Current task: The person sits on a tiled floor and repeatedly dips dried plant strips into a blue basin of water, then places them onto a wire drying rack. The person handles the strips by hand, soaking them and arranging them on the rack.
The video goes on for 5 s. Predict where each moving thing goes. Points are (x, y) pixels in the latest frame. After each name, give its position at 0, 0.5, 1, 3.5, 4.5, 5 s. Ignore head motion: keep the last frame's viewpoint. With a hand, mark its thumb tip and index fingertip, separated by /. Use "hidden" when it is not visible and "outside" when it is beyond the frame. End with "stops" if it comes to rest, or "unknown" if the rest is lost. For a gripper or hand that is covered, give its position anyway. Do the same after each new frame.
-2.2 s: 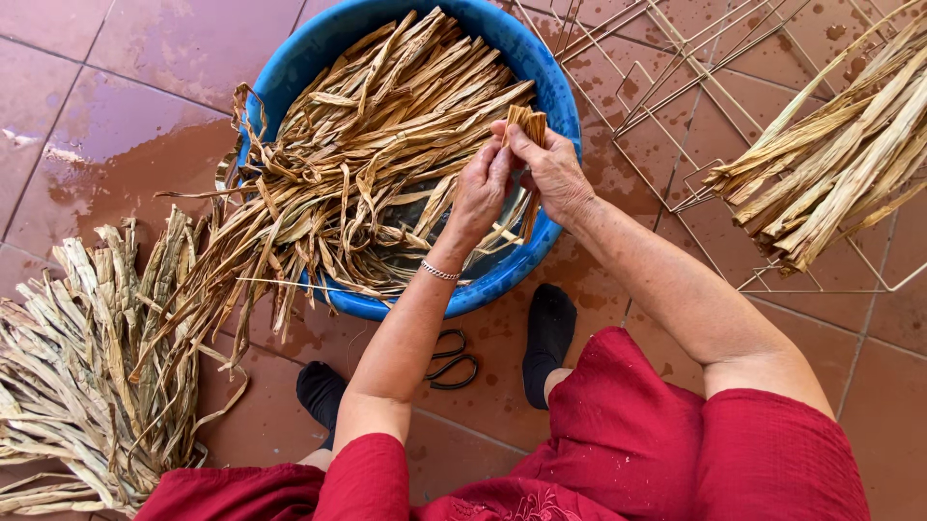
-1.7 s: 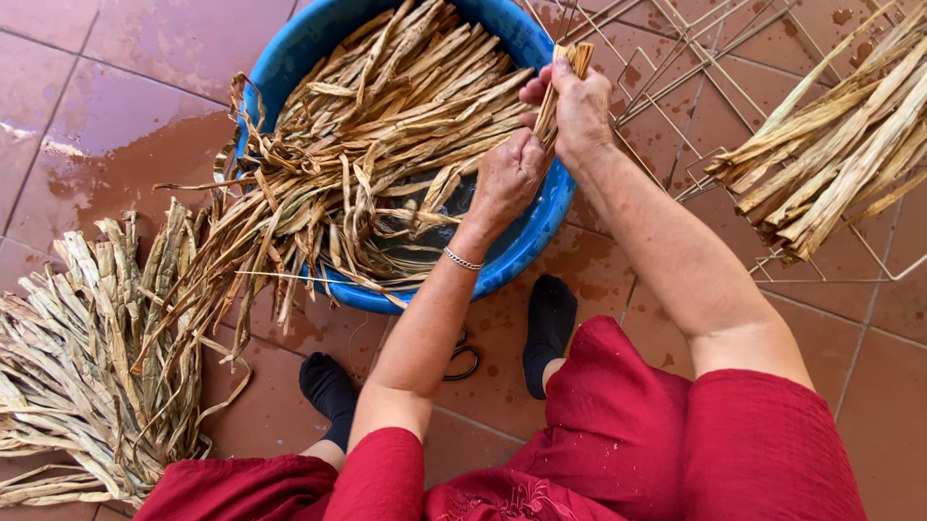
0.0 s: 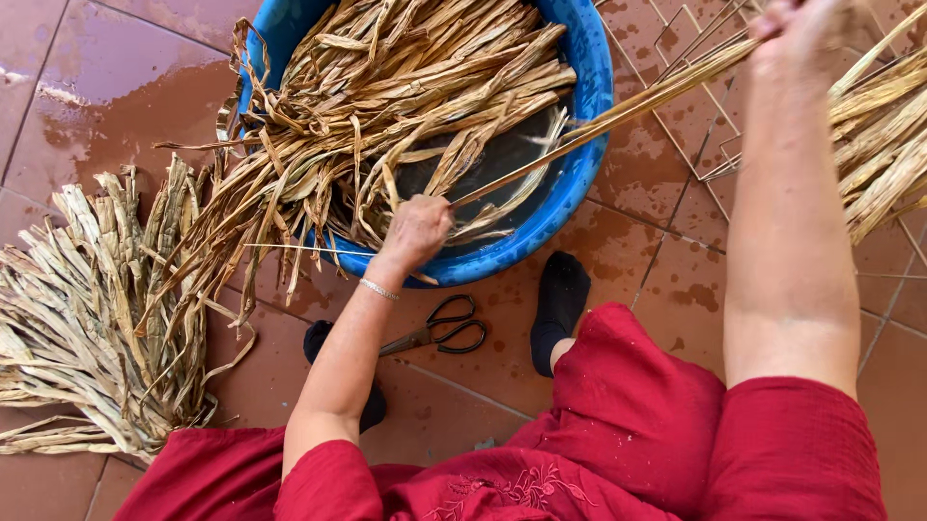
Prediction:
bundle of wet plant strips: (659, 93) (611, 122) (590, 116) hidden hidden hidden
left hand: (446, 213)/(442, 217) (504, 164)/(495, 148) (524, 142)/(535, 152) (486, 221)/(483, 212) (435, 309)/(443, 299) (487, 236)/(490, 236)
right hand: outside (620, 35)/(622, 45) (568, 61)/(566, 67) unknown

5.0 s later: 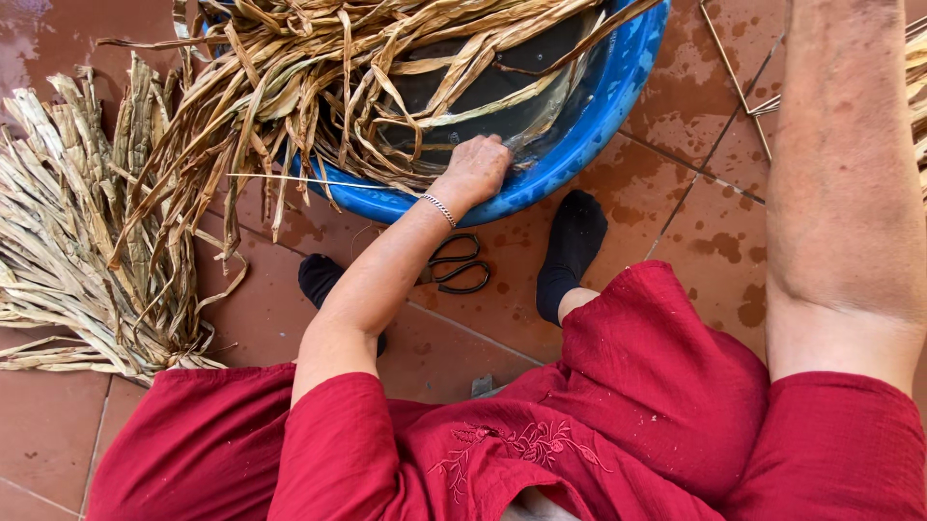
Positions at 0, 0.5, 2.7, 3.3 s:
bundle of wet plant strips: hidden (636, 4) hidden (635, 89)
left hand: (498, 164)/(501, 165) (526, 6)/(536, 1) (456, 65)/(460, 62) (546, 13)/(548, 11)

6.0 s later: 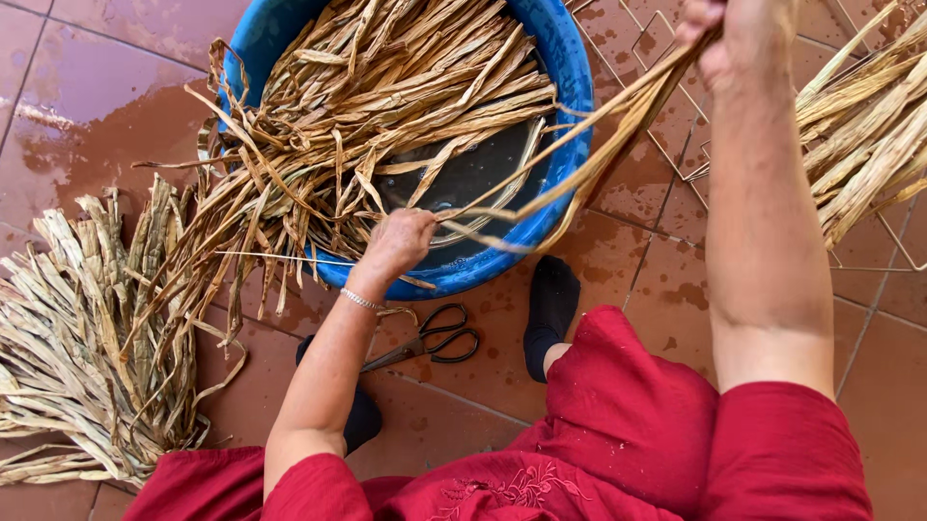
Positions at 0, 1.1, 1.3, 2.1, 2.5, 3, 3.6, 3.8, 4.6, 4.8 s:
bundle of wet plant strips: (623, 116) (546, 153) (546, 156) (571, 97) (617, 99) (623, 108) (587, 163) (589, 155) (556, 142) (543, 137)
left hand: (435, 225)/(435, 226) (464, 157)/(467, 156) (490, 144)/(497, 131) (548, 113)/(543, 121) (538, 180)/(535, 186) (472, 225)/(466, 229) (445, 159)/(449, 161) (489, 163)/(480, 159) (508, 120)/(519, 126) (521, 86)/(531, 89)

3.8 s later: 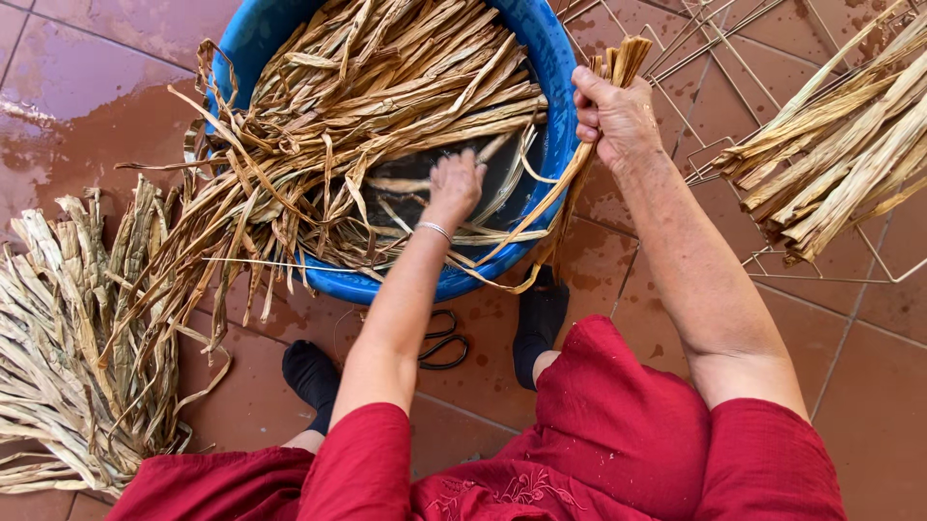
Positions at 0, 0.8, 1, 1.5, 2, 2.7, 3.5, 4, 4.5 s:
bundle of wet plant strips: (579, 162) (547, 148) (535, 143) (558, 107) (594, 111) (574, 150) (561, 156) (543, 154) (565, 108)
left hand: (481, 168)/(471, 163) (500, 126)/(511, 132) (513, 92)/(523, 95) (533, 116)/(530, 123) (508, 198)/(503, 200) (408, 205)/(414, 200) (444, 117)/(447, 118) (507, 112)/(519, 122) (537, 114)/(534, 118)
right hand: (579, 69)/(580, 80) (517, 80)/(507, 77) (519, 77)/(503, 79) (586, 11)/(572, 20) outside (635, 36)/(621, 49) (567, 74)/(556, 80) (523, 83)/(514, 83) (584, 28)/(570, 39)

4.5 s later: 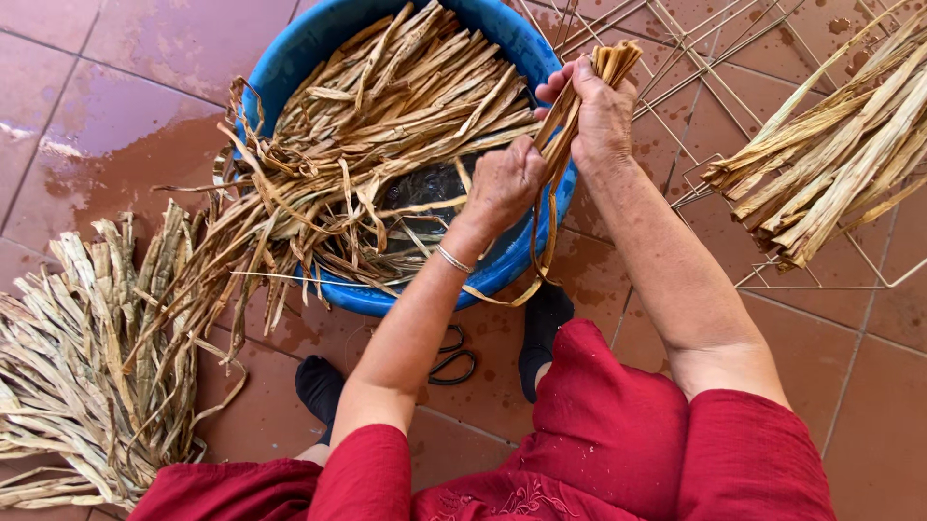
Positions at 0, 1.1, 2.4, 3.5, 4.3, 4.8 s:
bundle of wet plant strips: (559, 137) (597, 145) (564, 173) (535, 159) (569, 126) (587, 115)
left hand: (533, 143)/(531, 147) (453, 250)/(451, 254) (490, 194)/(489, 190) (528, 127)/(527, 143) (489, 218)/(489, 227) (451, 246)/(448, 256)
right hand: (573, 66)/(561, 76) outside/(745, 6) (557, 94)/(553, 94) (556, 63)/(543, 76) outside/(635, 1) outside

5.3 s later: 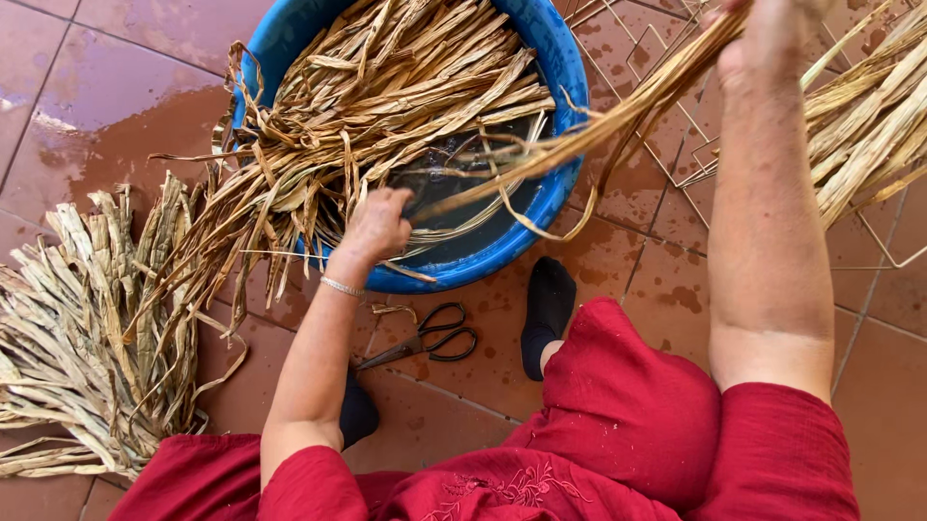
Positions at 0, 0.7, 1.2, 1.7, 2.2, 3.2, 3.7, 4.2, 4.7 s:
bundle of wet plant strips: (588, 126) (567, 174) (568, 149) (554, 150) (553, 125) (611, 94) (611, 55) (489, 13) (503, 107)
left hand: (401, 214)/(408, 200) (461, 146)/(454, 146) (508, 161)/(509, 162) (542, 98)/(543, 88) (544, 102)/(531, 113) (483, 204)/(476, 214) (430, 198)/(428, 202) (444, 129)/(374, 23) (441, 182)/(416, 107)

